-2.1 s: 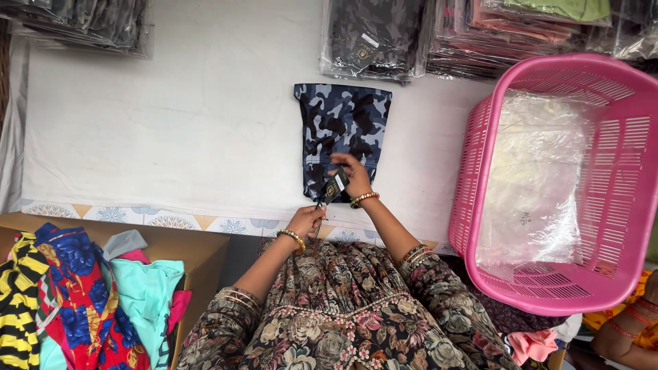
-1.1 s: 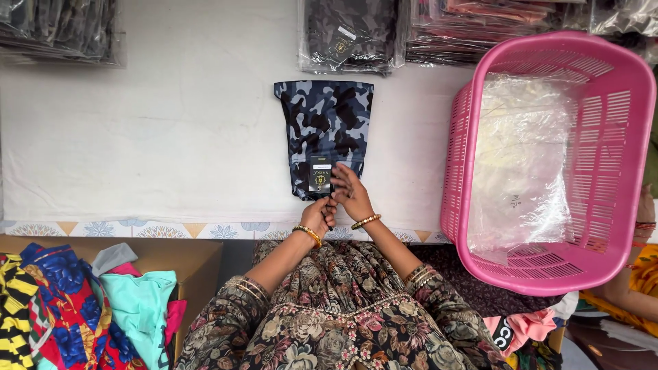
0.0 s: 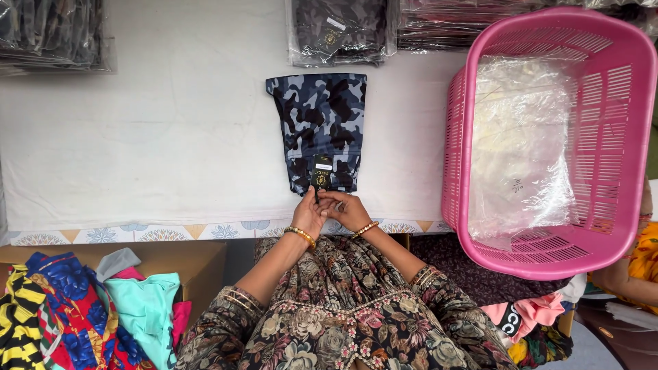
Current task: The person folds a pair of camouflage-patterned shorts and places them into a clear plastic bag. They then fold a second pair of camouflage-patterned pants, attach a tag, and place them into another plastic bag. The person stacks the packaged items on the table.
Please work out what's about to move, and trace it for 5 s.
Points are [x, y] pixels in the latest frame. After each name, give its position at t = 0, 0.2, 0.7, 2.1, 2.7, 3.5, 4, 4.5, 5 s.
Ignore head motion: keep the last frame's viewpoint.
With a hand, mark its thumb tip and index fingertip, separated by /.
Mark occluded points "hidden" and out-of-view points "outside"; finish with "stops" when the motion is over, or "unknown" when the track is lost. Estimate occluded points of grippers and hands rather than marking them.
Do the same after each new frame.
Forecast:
left hand: [310, 187]/[325, 191] [316, 197]/[322, 198] [326, 196]/[333, 192] [335, 200]/[358, 171] [323, 175]/[328, 166] [322, 180]/[328, 170] [324, 174]/[327, 168] [326, 182]/[332, 172] [319, 193]/[323, 174]
right hand: [322, 213]/[318, 193] [329, 207]/[330, 199] [338, 214]/[338, 211] [331, 208]/[336, 199] [331, 200]/[332, 197] [342, 134]/[338, 125] [336, 194]/[328, 192] [346, 168]/[350, 161] [360, 165]/[365, 160]

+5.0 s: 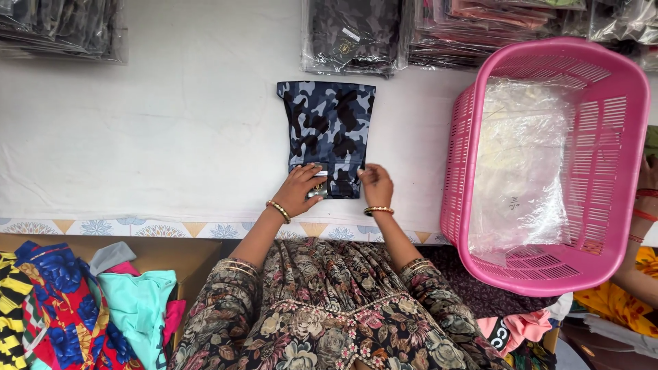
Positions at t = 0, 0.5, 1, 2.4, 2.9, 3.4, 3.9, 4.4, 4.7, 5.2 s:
left hand: [319, 195]/[324, 176] [297, 131]/[295, 125] [303, 99]/[294, 77] [321, 138]/[318, 112] [285, 155]/[282, 147] [303, 184]/[300, 166] [308, 177]/[284, 147] [311, 178]/[287, 165] [310, 175]/[281, 159] [330, 161]/[319, 146]
right hand: [361, 171]/[366, 165] [348, 174]/[358, 158] [328, 181]/[335, 156] [324, 140]/[328, 114] [355, 160]/[364, 140] [315, 166]/[318, 159] [340, 158]/[353, 135] [341, 166]/[353, 160] [341, 161]/[355, 148] [325, 160]/[343, 137]

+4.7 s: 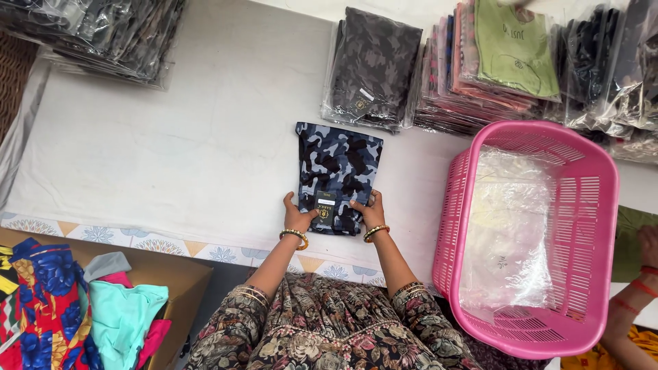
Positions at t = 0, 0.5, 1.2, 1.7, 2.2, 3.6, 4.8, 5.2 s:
blue camouflage garment: [337, 177] [344, 169] [346, 176] [350, 171] [351, 168] [346, 175] stops
clear plastic bag with printed mark: hidden hidden [515, 224] [520, 221] [521, 217] [313, 133] [291, 148] [286, 148]
clear plastic bag: hidden hidden hidden hidden hidden [301, 127] [267, 146] [146, 157]
left hand: [318, 212]/[293, 193] [340, 200]/[330, 186] [336, 203]/[318, 173] [332, 201]/[310, 175] [330, 204]/[308, 178] [251, 169]/[276, 159] [276, 187]/[268, 184] [186, 195]/[176, 185]
right hand: [350, 202]/[363, 192] [336, 199]/[354, 180] [483, 196]/[503, 182] [481, 204]/[497, 182] [485, 182]/[490, 174] [359, 195]/[351, 194] [337, 195]/[334, 187] [348, 194]/[352, 179]

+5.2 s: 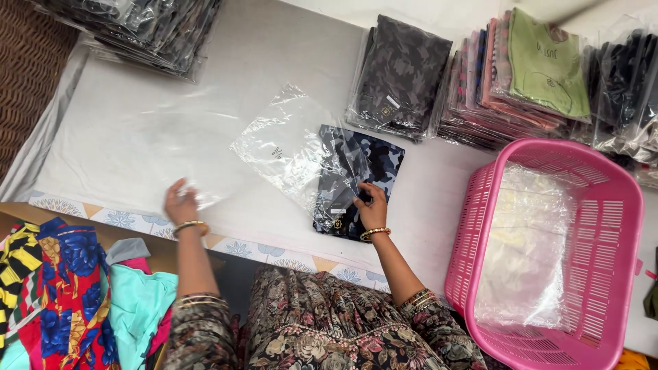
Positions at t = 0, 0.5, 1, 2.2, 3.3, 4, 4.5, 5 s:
blue camouflage garment: [356, 182] [354, 179] [354, 182] [359, 170] [412, 195] [349, 194] [357, 205] [344, 202]
clear plastic bag with printed mark: [296, 149] [295, 143] [295, 143] [296, 144] [282, 143] [277, 146] [279, 135] [293, 134]
left hand: [194, 189]/[185, 179] [282, 216]/[263, 210] [328, 213]/[313, 192] [354, 227]/[351, 206] [322, 193]/[335, 178] [324, 188]/[322, 184] [319, 173]/[330, 157] [323, 183]/[345, 158]
right hand: [355, 199]/[360, 184] [368, 201]/[390, 191] [364, 203]/[373, 197] [355, 203]/[372, 180] [420, 226]/[431, 200] [377, 224]/[366, 199] [386, 231]/[365, 215] [369, 219]/[361, 192]

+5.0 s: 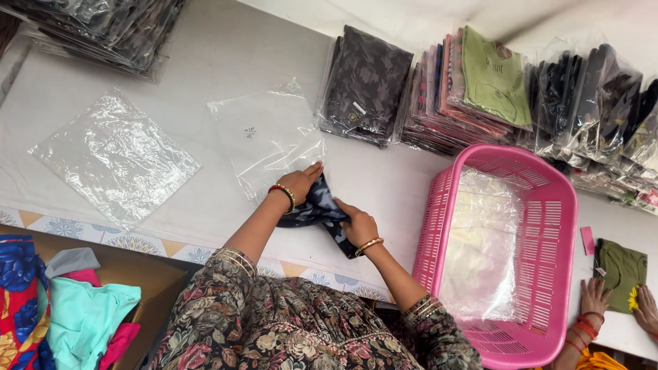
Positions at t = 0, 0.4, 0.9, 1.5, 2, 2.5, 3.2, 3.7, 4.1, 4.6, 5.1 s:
blue camouflage garment: [320, 210] [306, 217] [293, 186] [282, 169] [279, 169] [283, 171] [281, 171] [289, 177] [282, 179] stops
left hand: [299, 191]/[321, 167] [299, 201]/[322, 182] [304, 211]/[329, 184] [286, 235]/[284, 210] [278, 206]/[263, 199] [279, 202]/[262, 191] [276, 191]/[259, 165] [270, 185]/[270, 149] [262, 184]/[245, 160] [274, 187]/[250, 166] [281, 196]/[256, 176]
right hand: [344, 226]/[336, 199] [323, 236]/[326, 213] [310, 216]/[313, 193] [301, 198]/[301, 174] [308, 204]/[322, 186] [316, 195]/[328, 187] [309, 205]/[308, 191] [313, 212]/[311, 197] stops

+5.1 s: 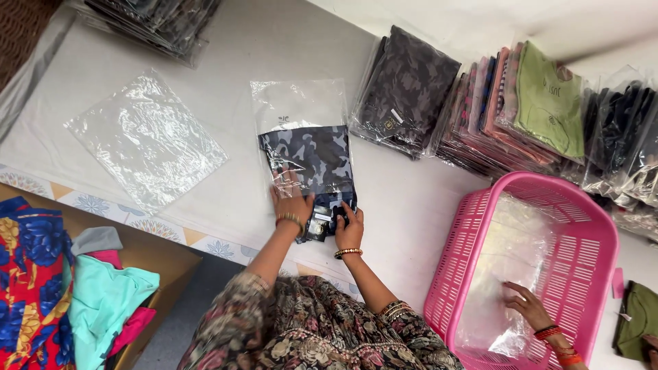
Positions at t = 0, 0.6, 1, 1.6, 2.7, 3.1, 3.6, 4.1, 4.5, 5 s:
blue camouflage garment: [314, 178] [313, 177] [312, 174] [308, 169] [307, 138] stops
black hang tag: [319, 222] [318, 221] [323, 214] hidden [308, 173] [298, 175] hidden hidden hidden hidden
clear plastic bag with printed mark: [302, 139] [302, 139] [302, 139] [304, 143] [308, 137] [305, 136] [300, 136] [296, 125] [296, 118] [295, 115]
left hand: [311, 193]/[288, 170] [304, 219]/[297, 222] [313, 217]/[295, 204] [327, 199]/[316, 184] [334, 213]/[328, 191] [320, 229]/[318, 212] [290, 209]/[292, 182] [297, 206]/[291, 177] stops
right hand: [340, 217]/[342, 202] [346, 219]/[349, 215] [329, 231]/[339, 198] [319, 225]/[323, 207] [313, 192]/[320, 174] [306, 186]/[311, 164] [288, 173]/[290, 151] [279, 149]/[273, 130] [274, 129]/[264, 118] [267, 123]/[257, 111]

